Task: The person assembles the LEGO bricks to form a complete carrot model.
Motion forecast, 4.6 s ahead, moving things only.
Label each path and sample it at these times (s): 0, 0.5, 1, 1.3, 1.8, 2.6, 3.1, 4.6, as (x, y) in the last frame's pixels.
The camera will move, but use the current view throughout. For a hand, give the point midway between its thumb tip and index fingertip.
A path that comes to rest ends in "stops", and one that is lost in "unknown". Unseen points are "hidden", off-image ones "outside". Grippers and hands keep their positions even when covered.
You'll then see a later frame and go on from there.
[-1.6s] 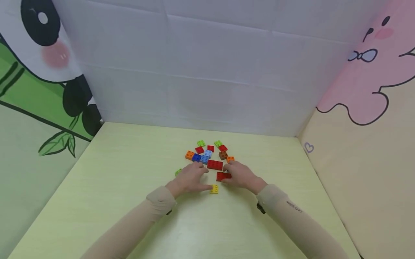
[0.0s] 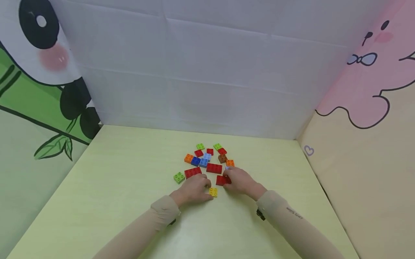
long red brick: (224, 181) (224, 182) (219, 184) (218, 186) (214, 185) stops
right hand: (217, 182) (217, 183) (212, 185) (211, 186) (206, 186) stops

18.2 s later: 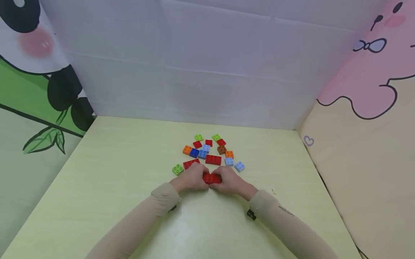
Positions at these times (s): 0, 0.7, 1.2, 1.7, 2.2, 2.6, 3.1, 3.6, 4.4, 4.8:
right hand: (204, 182) (204, 183) (204, 183) (203, 182) (205, 182) (205, 183) (205, 182) (204, 183) (212, 161) (206, 159)

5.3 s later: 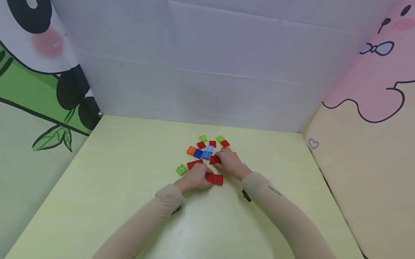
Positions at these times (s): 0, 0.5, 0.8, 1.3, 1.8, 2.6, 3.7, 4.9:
long red brick: (217, 160) (221, 159) (223, 160) (225, 166) (227, 168) (226, 174) stops
right hand: (209, 162) (212, 160) (215, 162) (216, 167) (217, 170) (214, 176) stops

